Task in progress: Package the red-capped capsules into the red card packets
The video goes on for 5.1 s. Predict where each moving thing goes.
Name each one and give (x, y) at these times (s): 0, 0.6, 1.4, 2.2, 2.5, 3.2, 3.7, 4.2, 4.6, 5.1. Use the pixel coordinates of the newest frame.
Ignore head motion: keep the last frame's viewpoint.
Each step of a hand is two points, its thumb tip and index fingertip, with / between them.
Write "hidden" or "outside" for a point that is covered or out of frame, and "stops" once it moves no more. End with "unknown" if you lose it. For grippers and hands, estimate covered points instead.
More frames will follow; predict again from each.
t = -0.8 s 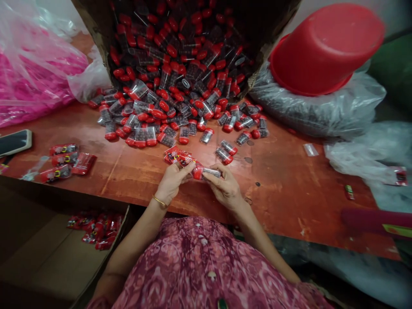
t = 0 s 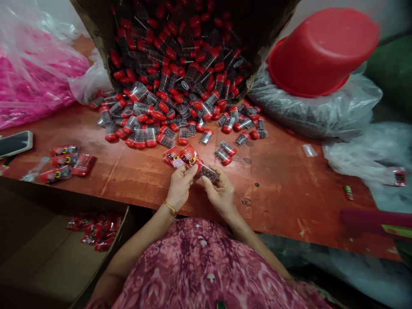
red-capped clear capsule: (206, 173) (199, 169) (184, 173) (175, 168) (109, 174) (91, 181) stops
red printed packet sleeve: (191, 159) (187, 162) (182, 173) (172, 167) (108, 175) (90, 181) stops
red-capped clear capsule: (223, 156) (223, 156) (223, 156) (223, 156) (221, 155) (221, 159) (222, 160) (222, 156) (219, 167) (209, 180)
red printed packet sleeve: hidden hidden hidden hidden hidden (173, 155) (185, 153) (188, 160) (191, 161) (195, 168)
left hand: (200, 166)/(197, 166) (197, 163)/(195, 164) (196, 175)/(191, 168) (179, 169)/(176, 173) (112, 166)/(125, 164) (176, 160)/(176, 156) (185, 159)/(182, 156) (190, 158)/(185, 162) (189, 159)/(187, 162) (195, 166)/(193, 168)
right hand: (203, 178)/(206, 169) (196, 173)/(196, 167) (189, 174)/(193, 178) (169, 177)/(177, 174) (217, 157)/(218, 152) (211, 170)/(207, 169) (194, 156)/(192, 166) (213, 158)/(212, 161) (223, 168)/(223, 168) (214, 179)/(213, 176)

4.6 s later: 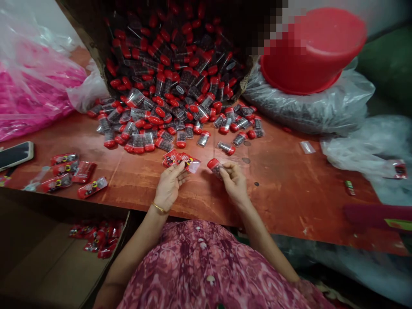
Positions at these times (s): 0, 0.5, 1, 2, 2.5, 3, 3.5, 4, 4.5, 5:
red-capped clear capsule: (217, 168) (207, 182) (201, 171) (191, 169) (191, 169) (186, 167) (110, 173) (102, 181) stops
red printed packet sleeve: (189, 163) (193, 170) (187, 163) (181, 160) (185, 162) (180, 162) (107, 175) (102, 182) stops
red-capped clear capsule: (227, 149) (227, 149) (227, 149) (227, 149) (227, 149) (227, 149) (224, 146) (208, 165) stops
red printed packet sleeve: hidden hidden hidden hidden hidden hidden hidden (172, 158) (177, 158) (185, 168)
left hand: (187, 161)/(185, 164) (193, 168)/(191, 170) (198, 166)/(195, 165) (193, 161)/(197, 162) (187, 164)/(197, 167) (187, 164)/(191, 168) (108, 169)/(124, 162) (179, 162)/(177, 158) (181, 161)/(180, 157) (186, 167)/(187, 168)
right hand: (221, 169)/(221, 168) (212, 180)/(211, 177) (204, 172)/(204, 169) (198, 169)/(200, 173) (198, 168)/(197, 175) (193, 172)/(194, 168) (218, 149)/(221, 145) (212, 171)/(207, 167) (186, 165)/(183, 162) (194, 164)/(191, 173)

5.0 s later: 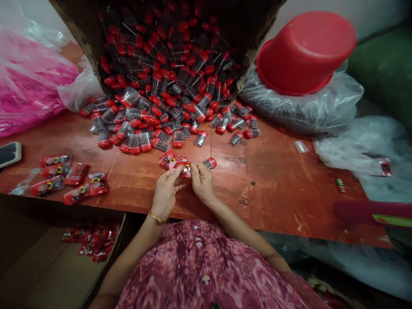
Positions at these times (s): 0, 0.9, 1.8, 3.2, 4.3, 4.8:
red-capped clear capsule: (209, 164) (210, 167) (204, 182) (206, 185) (196, 177) (195, 175)
left hand: (184, 168)/(184, 169) (185, 162)/(185, 166) (182, 162)/(186, 167) (186, 166)/(187, 166) (193, 167)/(190, 167) (194, 170)/(197, 172)
right hand: (191, 165)/(188, 173) (206, 170)/(216, 168) (210, 180)/(206, 180) (212, 182)/(208, 182) (201, 179)/(198, 176) (198, 180)/(195, 178)

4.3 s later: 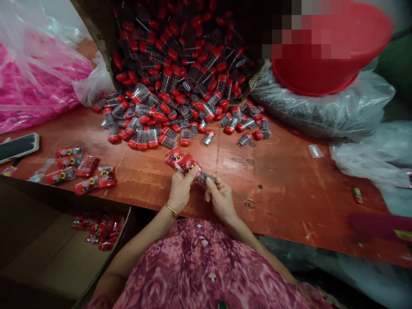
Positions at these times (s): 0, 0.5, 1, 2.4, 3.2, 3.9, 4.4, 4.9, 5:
red-capped clear capsule: (202, 176) (201, 174) (190, 172) (122, 177) stops
red printed packet sleeve: (190, 165) (192, 164) (183, 165) (122, 178) stops
red-capped clear capsule: (245, 139) (245, 139) (245, 139) (218, 163) (222, 164) (222, 164) (209, 179) (209, 180) (208, 183)
red printed packet sleeve: hidden hidden hidden (174, 155) (189, 164) (184, 160) (192, 162) stops
left hand: (200, 166)/(196, 165) (200, 169)/(203, 171) (191, 167)/(195, 170) (181, 158)/(182, 156) (194, 164)/(193, 166) (187, 158)/(185, 161) (195, 161)/(191, 167) (193, 159)/(189, 169) (191, 158)/(190, 166)
right hand: (207, 178)/(204, 175) (204, 179)/(201, 177) (195, 180)/(192, 180) (203, 168)/(200, 165) (198, 164)/(193, 169) (218, 167)/(225, 163) (213, 181)/(211, 181) (212, 181)/(211, 181) (210, 184)/(210, 183)

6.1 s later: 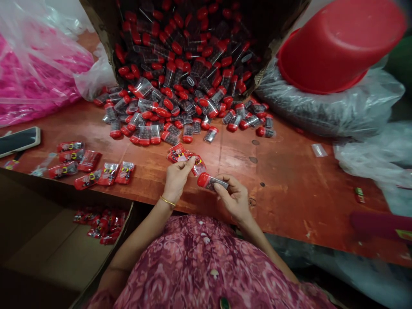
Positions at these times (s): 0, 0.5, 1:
red-capped clear capsule: (212, 183) (213, 178) (208, 176)
left hand: (196, 156)/(195, 170) (198, 161)/(189, 179) (201, 164)/(200, 167)

